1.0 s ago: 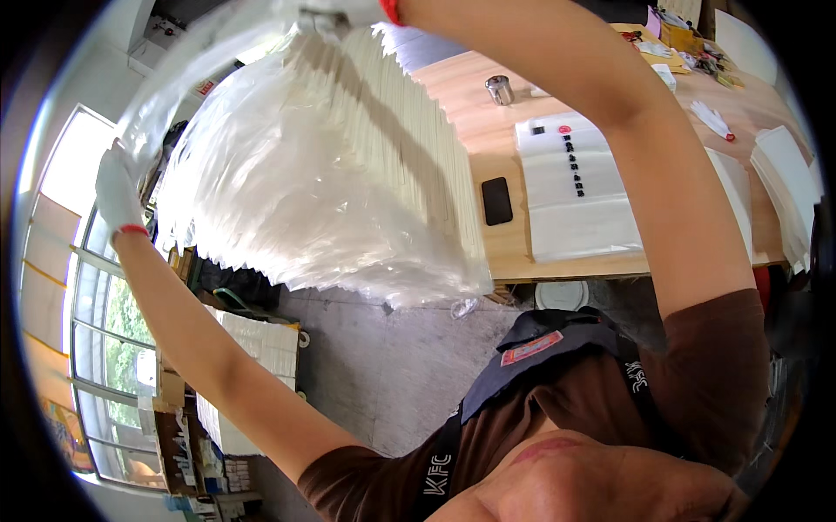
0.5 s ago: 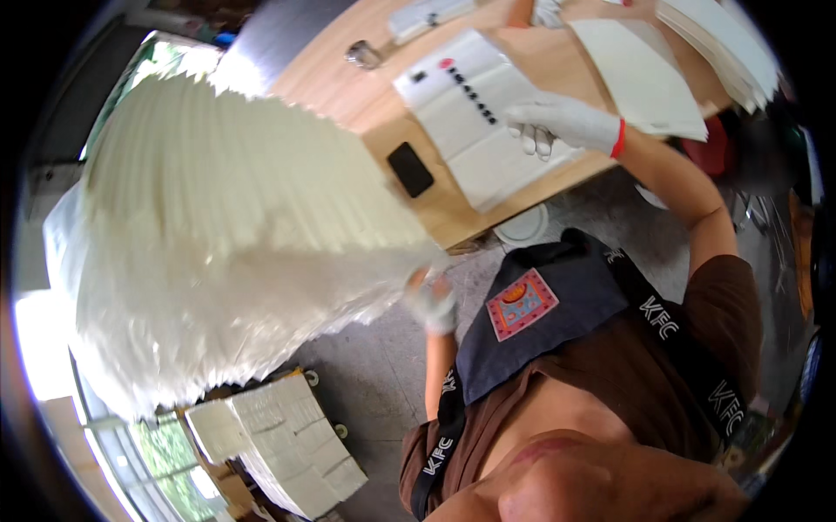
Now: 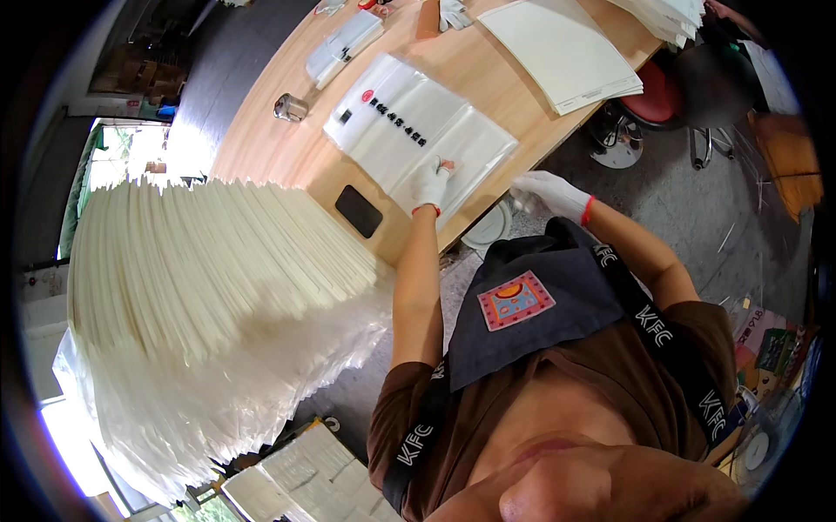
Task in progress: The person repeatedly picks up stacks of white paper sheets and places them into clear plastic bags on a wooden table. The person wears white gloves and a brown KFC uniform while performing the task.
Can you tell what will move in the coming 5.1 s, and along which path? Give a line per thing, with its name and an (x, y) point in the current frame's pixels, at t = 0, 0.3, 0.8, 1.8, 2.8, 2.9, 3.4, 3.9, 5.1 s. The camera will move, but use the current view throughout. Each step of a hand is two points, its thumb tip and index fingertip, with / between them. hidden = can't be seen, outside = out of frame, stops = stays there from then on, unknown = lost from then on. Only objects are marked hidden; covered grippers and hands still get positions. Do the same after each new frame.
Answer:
clear printed plastic bag: (418, 136) (419, 137) (425, 127) (435, 129) (432, 156) (425, 169) (388, 144) (408, 129) (476, 191)
stack of white paper sheets: (562, 50) (562, 50) (562, 50) (582, 43) (568, 123) (565, 108) (503, 150) (458, 158) (471, 188)
left hand: (450, 168)/(444, 168) (453, 165)/(448, 167) (388, 126)/(386, 117) (502, 132)/(506, 131) (506, 141)/(492, 111) (451, 120)/(446, 94) (375, 135)/(369, 113) (495, 188)/(502, 161) (478, 297)/(474, 298)
right hand: (511, 181)/(511, 195) (473, 172)/(475, 187) (488, 155)/(490, 148) (564, 109)/(567, 106) (568, 143)/(573, 153) (581, 149)/(588, 150) (573, 165)/(571, 162) (518, 158)/(514, 156) (583, 243)/(589, 238)

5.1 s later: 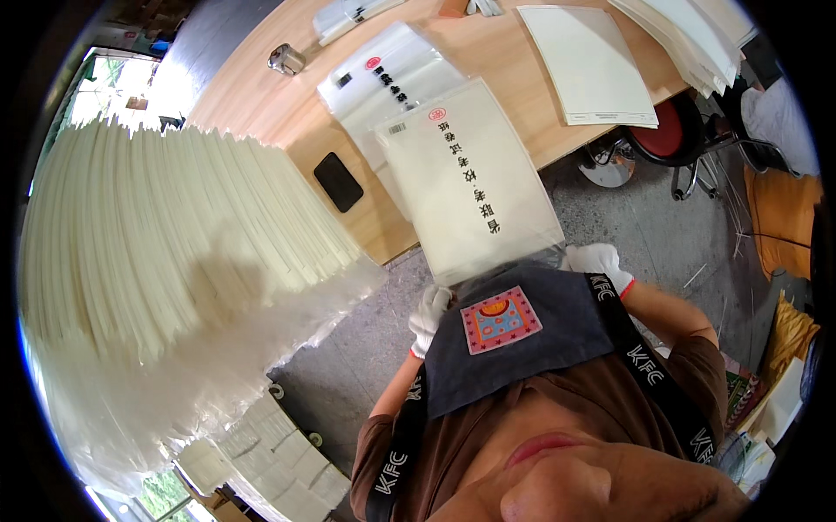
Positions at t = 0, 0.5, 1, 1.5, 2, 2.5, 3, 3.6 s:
clear printed plastic bag: (470, 183) (456, 166) (346, 145) hidden hidden hidden hidden hidden
stack of white paper sheets: (470, 180) (454, 160) (343, 138) hidden hidden hidden hidden hidden
left hand: (450, 291)/(447, 291) (422, 279)/(417, 270) (354, 294)/(343, 281) unknown
right hand: (565, 255)/(571, 251) (564, 211)/(565, 218) (448, 174)/(424, 181) unknown

